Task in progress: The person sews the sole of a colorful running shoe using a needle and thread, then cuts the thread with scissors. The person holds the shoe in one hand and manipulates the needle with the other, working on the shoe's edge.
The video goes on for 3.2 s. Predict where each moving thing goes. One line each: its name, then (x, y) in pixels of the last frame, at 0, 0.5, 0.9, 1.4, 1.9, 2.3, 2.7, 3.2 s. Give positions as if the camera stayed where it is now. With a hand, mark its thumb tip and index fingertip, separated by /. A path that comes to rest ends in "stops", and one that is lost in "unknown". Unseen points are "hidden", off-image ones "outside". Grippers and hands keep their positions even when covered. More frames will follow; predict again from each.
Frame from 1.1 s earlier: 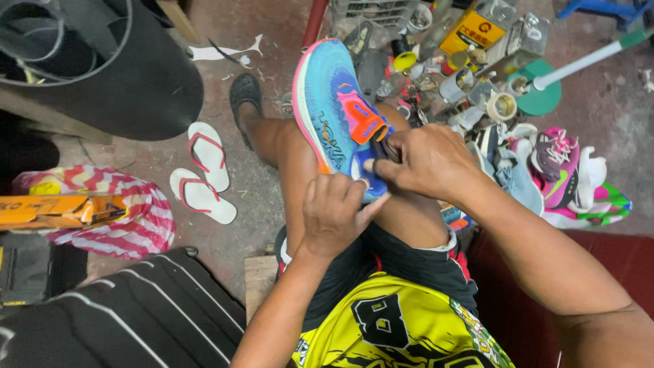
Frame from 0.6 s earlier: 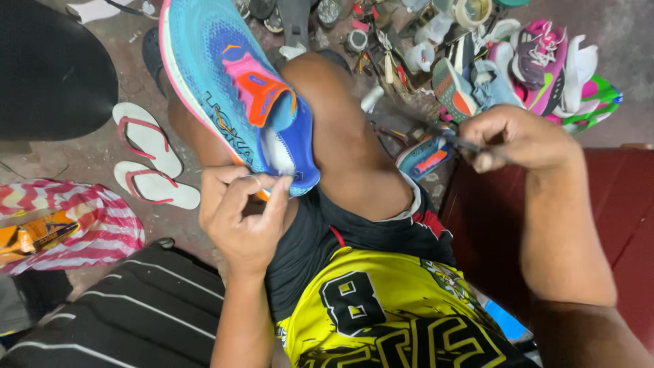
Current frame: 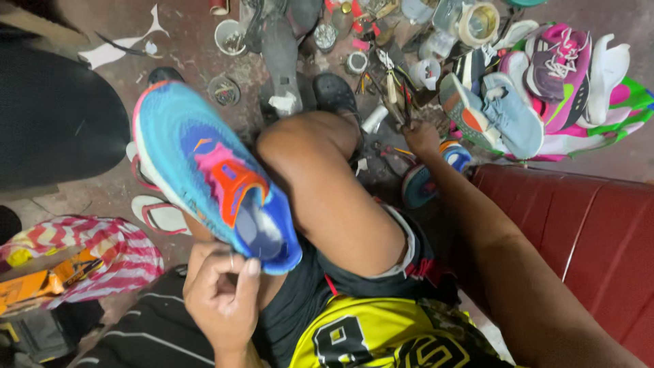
blue, pink and orange running shoe: (213, 179) (199, 181) (216, 199) (255, 204) (282, 185) (307, 170) (278, 216) (206, 208)
metal scissors with dark handles: (407, 106) (405, 86) (421, 120) stops
left hand: (257, 260)/(244, 265) (262, 256)/(245, 271) (257, 265)/(238, 292) (325, 322)/(309, 338) (339, 316)/(332, 303) (296, 250)/(279, 256) (209, 182)/(221, 152) (164, 189)/(172, 199)
right hand: (395, 126)/(404, 129) (388, 100)/(395, 98) (340, 109)/(339, 102) (205, 145)/(193, 112) unknown

